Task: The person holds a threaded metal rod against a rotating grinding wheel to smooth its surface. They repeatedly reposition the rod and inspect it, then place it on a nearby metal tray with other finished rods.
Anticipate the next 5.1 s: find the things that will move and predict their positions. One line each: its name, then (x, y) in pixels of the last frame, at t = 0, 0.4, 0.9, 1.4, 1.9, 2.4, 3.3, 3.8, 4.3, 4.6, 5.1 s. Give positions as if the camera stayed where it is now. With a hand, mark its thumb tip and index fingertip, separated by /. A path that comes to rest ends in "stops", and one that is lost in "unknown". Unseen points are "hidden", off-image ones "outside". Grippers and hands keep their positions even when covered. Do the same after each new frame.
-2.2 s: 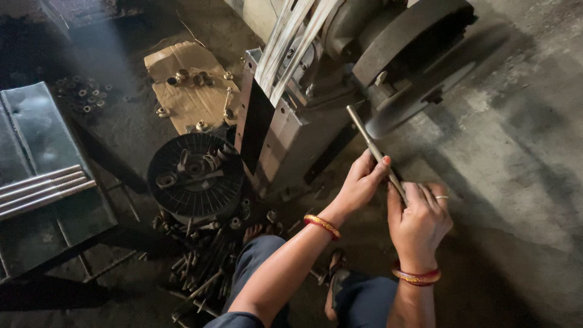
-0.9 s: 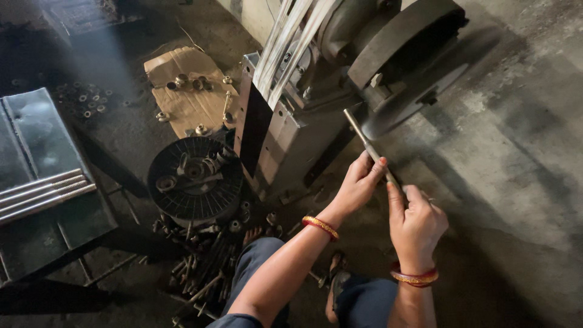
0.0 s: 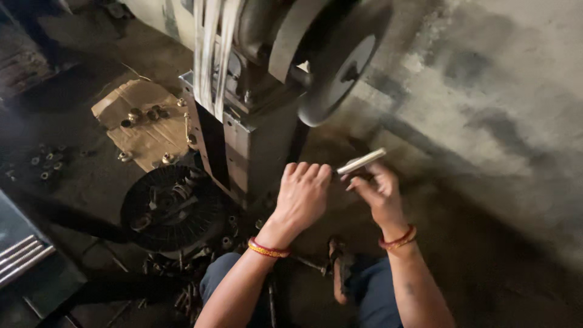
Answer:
threaded metal rod: (341, 171) (325, 181) (340, 174) (312, 141) (323, 144) (323, 146) (303, 132) (329, 144) (319, 141) (306, 134) (308, 135)
left hand: (324, 182)/(326, 176) (309, 186)/(311, 181) (294, 182)/(293, 169) (247, 124)/(254, 117) (266, 115)/(269, 108) (264, 109)/(267, 106) (242, 101)/(244, 97) (268, 110)/(271, 107) (261, 107)/(263, 100) (246, 101)/(248, 93) (250, 102)/(250, 99)
right hand: (356, 180)/(351, 170) (343, 182)/(348, 173) (378, 175)/(380, 172) (351, 156)/(359, 148) (361, 164)/(366, 159) (349, 163)/(359, 159) (327, 145)/(336, 141) (357, 161)/(369, 158) (344, 155)/(354, 153) (330, 147)/(338, 146) (334, 149)/(342, 151)

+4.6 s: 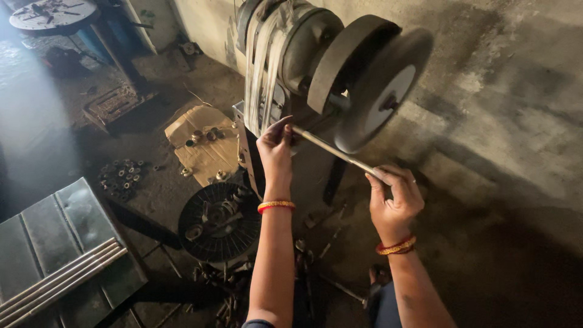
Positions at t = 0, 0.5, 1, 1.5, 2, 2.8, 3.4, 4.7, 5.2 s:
threaded metal rod: (345, 157) (347, 158) (369, 169) (379, 176) (368, 170) (347, 155) (338, 151) (378, 175) (363, 164)
left hand: (290, 125)/(292, 118) (293, 126)/(294, 123) (310, 135)/(310, 129) (319, 138)/(319, 135) (312, 133)/(311, 127) (295, 127)/(293, 118) (287, 125)/(285, 118) (324, 139)/(323, 133) (310, 135)/(308, 128)
right hand: (369, 171)/(377, 171) (373, 174)/(381, 176) (398, 189)/(405, 191) (406, 194)/(416, 196) (396, 189)/(407, 192) (372, 172)/(380, 173) (362, 166)/(371, 165) (407, 197)/(419, 193) (387, 182)/(399, 179)

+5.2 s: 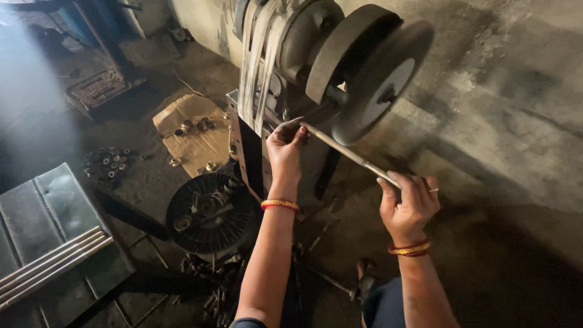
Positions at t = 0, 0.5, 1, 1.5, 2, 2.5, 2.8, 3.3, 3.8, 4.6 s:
threaded metal rod: (357, 159) (341, 148) (335, 145) (338, 147) (355, 158) (369, 166) (375, 168) (363, 162) (345, 150) (345, 151)
left hand: (304, 128)/(302, 120) (293, 125)/(290, 115) (287, 123)/(282, 111) (291, 124)/(287, 112) (304, 131)/(302, 120) (316, 137)/(313, 127) (320, 141)/(320, 130) (309, 146)/(309, 125) (295, 136)/(289, 119) (292, 128)/(289, 120)
right hand: (381, 177)/(392, 174) (365, 165)/(376, 164) (356, 161)/(365, 158) (362, 164)/(372, 161) (378, 176)/(390, 173) (394, 185)/(405, 182) (401, 190)/(413, 186) (388, 179)/(399, 176) (369, 166)/(379, 163) (371, 166)/(381, 162)

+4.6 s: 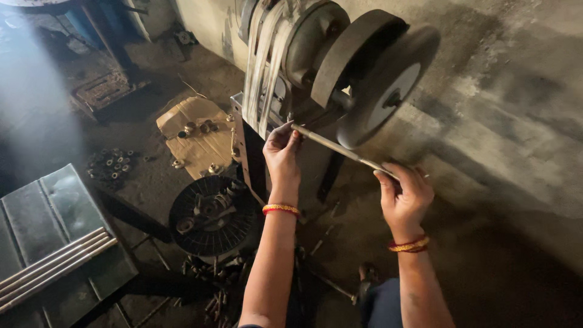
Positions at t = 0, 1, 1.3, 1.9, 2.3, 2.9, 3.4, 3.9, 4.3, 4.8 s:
threaded metal rod: (349, 154) (370, 168) (362, 163) (341, 151) (337, 148) (338, 148) (346, 152) (347, 152) (347, 151) (342, 148)
left hand: (296, 131)/(293, 123) (319, 135)/(316, 126) (311, 132)/(308, 125) (291, 125)/(287, 117) (286, 124)/(282, 115) (288, 122)/(284, 114) (299, 124)/(295, 115) (299, 123)/(296, 115) (300, 122)/(297, 114) (295, 122)/(291, 113)
right hand: (375, 170)/(385, 166) (396, 187)/(408, 183) (385, 180)/(397, 177) (363, 166)/(374, 164) (358, 161)/(369, 160) (358, 162)/(371, 162) (367, 167)/(379, 164) (370, 169)/(381, 168) (368, 168)/(378, 169) (363, 164)/(375, 166)

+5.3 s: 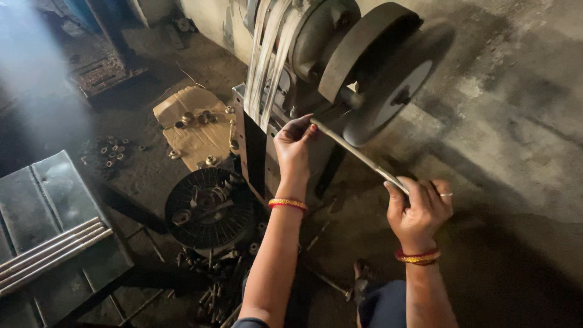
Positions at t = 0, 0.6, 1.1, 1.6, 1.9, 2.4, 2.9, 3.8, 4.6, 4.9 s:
threaded metal rod: (363, 159) (378, 169) (366, 161) (352, 151) (346, 146) (341, 143) (359, 152) (380, 170) (379, 170) (385, 172)
left hand: (314, 125)/(312, 116) (329, 135)/(327, 126) (316, 130)/(314, 121) (303, 123)/(299, 115) (297, 120)/(294, 112) (291, 118)/(288, 110) (310, 123)/(306, 115) (333, 131)/(331, 125) (332, 129)/(330, 124) (337, 132)/(334, 128)
right hand: (386, 178)/(397, 180) (404, 192)/(415, 191) (392, 179)/(404, 181) (376, 168)/(389, 169) (369, 162)/(381, 163) (365, 159)/(376, 160) (384, 170)/(394, 171) (401, 191)/(415, 190) (398, 192)/(412, 191) (404, 193)/(417, 194)

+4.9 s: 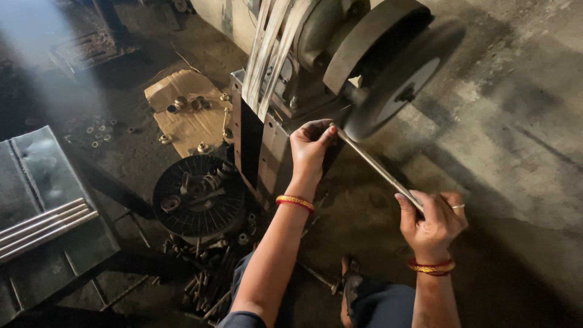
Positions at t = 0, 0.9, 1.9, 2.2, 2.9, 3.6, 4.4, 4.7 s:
threaded metal rod: (380, 169) (352, 146) (348, 143) (342, 139) (353, 147) (371, 160) (363, 155) (353, 147)
left hand: (334, 127)/(332, 122) (301, 130)/(304, 106) (308, 124)/(303, 102) (303, 120)/(298, 101) (315, 126)/(309, 106) (326, 143)/(327, 121) (317, 141)/(316, 117) (311, 130)/(307, 112)
right hand: (398, 192)/(410, 193) (370, 165)/(382, 168) (362, 160)/(377, 163) (357, 155)/(372, 157) (370, 165)/(384, 167) (390, 181)/(404, 183) (384, 173)/(398, 175) (373, 163)/(387, 165)

